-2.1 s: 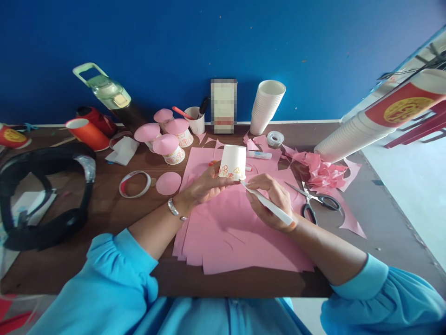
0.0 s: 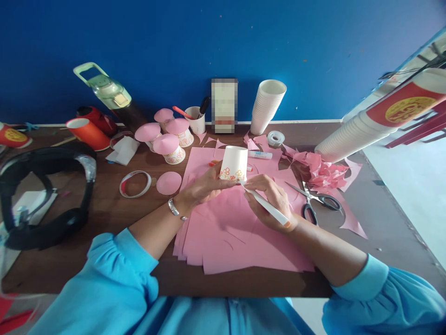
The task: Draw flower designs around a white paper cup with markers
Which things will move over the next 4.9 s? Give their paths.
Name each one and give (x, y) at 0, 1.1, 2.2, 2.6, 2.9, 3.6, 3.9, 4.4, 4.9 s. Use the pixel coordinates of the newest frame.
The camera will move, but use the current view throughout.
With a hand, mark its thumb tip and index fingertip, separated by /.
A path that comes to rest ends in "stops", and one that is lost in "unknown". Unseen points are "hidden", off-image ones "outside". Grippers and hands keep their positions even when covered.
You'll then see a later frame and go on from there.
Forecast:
white marker with orange end: (266, 205) (275, 207) (264, 198) (266, 199) (270, 206) stops
right hand: (247, 192)/(243, 190) (252, 191)/(250, 185) (245, 190)/(244, 179) (248, 194)/(243, 178) (251, 197)/(243, 189) (250, 194)/(245, 193) (251, 192)/(247, 191) (253, 194)/(249, 192) (251, 194)/(246, 194)

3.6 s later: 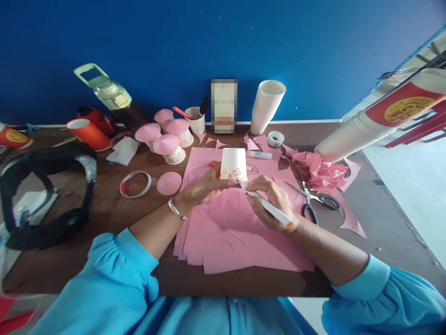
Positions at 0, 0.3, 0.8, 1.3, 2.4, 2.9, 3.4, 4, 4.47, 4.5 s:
white marker with orange end: (269, 207) (269, 205) (272, 207) (270, 208) (274, 207) (269, 187) (261, 188) (259, 191) (273, 206) (271, 206)
left hand: (240, 184)/(245, 176) (239, 184)/(245, 175) (240, 185)/(245, 175) (239, 188)/(243, 175) (239, 189)/(244, 172) (235, 180)/(245, 162) (240, 187)/(251, 173) stops
right hand: (250, 194)/(245, 193) (251, 192)/(247, 191) (253, 194)/(249, 192) (251, 194)/(246, 194) (252, 196)/(248, 191) (249, 183)/(252, 174) (247, 183)/(243, 180) (247, 184)/(239, 180) (255, 196)/(246, 181) (254, 196)/(246, 184)

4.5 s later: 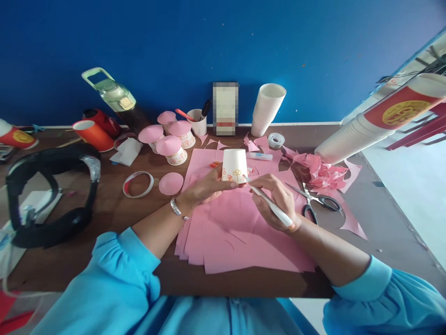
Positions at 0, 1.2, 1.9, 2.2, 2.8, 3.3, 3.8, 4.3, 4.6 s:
right hand: (255, 196)/(247, 184) (254, 192)/(251, 192) (253, 193)/(251, 193) (253, 193)/(250, 193) (252, 195)/(248, 196) (252, 195)/(247, 196) (251, 195)/(247, 196) (252, 196)/(248, 197) (252, 192)/(250, 187)

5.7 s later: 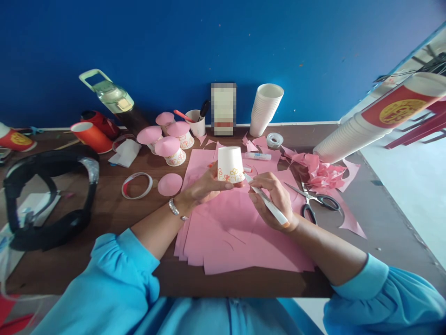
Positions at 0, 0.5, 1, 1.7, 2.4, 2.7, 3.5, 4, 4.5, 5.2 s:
white marker with orange end: (269, 204) (270, 203) (267, 189) (269, 203) stops
left hand: (237, 187)/(242, 173) (238, 188)/(243, 168) (238, 186)/(247, 170) (241, 184)/(246, 169) (243, 187)/(245, 176) (234, 181)/(242, 170) (234, 181)/(243, 170) (232, 177)/(240, 168) (234, 182)/(240, 173) (230, 181)/(238, 166)
right hand: (251, 192)/(248, 186) (252, 192)/(249, 183) (247, 184)/(248, 174) (253, 198)/(247, 181) (248, 196)/(246, 187) (249, 195)/(247, 187) (248, 197)/(246, 191) stops

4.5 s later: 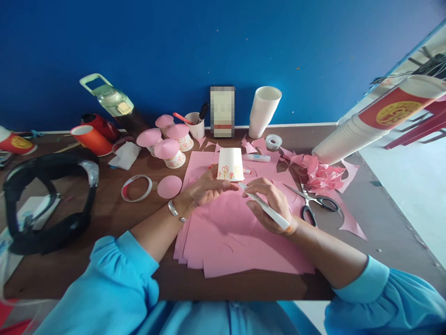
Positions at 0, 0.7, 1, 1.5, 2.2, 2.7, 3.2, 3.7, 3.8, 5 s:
white marker with orange end: (268, 208) (268, 208) (267, 208) (266, 208) (261, 209) (261, 208) (263, 208) (268, 207) (269, 205) (262, 192)
left hand: (233, 184)/(239, 175) (229, 183)/(237, 168) (231, 185)/(237, 173) (238, 189)/(243, 173) (242, 191)/(246, 175) (241, 191)/(244, 175) (241, 191)/(242, 175) (240, 189)/(240, 179) (238, 189)/(239, 178) (237, 193)/(240, 177)
right hand: (247, 200)/(244, 193) (246, 200)/(245, 193) (247, 200)/(244, 194) (245, 200)/(242, 194) (244, 200)/(239, 196) (244, 198)/(240, 194) (245, 196)/(241, 193) (249, 194)/(246, 190) (250, 195)/(246, 187) (245, 186)/(242, 185)

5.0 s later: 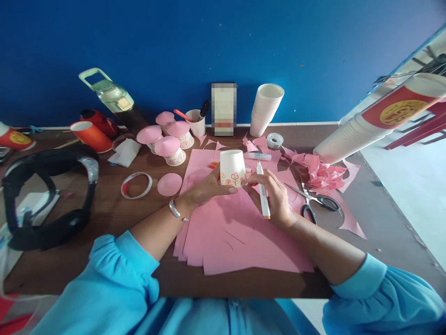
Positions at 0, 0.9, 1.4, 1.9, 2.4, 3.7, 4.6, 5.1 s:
white marker with orange end: (263, 191) (265, 186) (264, 187) (266, 186) (269, 191) (265, 204) stops
left hand: (238, 191)/(241, 175) (240, 186)/(247, 168) (240, 191)/(248, 176) (240, 183)/(252, 172) (243, 188)/(242, 176) (245, 191)/(240, 175) stops
right hand: (246, 185)/(243, 183) (244, 185)/(247, 177) (243, 186)/(247, 177) (245, 184)/(249, 175) (251, 190)/(247, 171) (247, 193)/(244, 190) stops

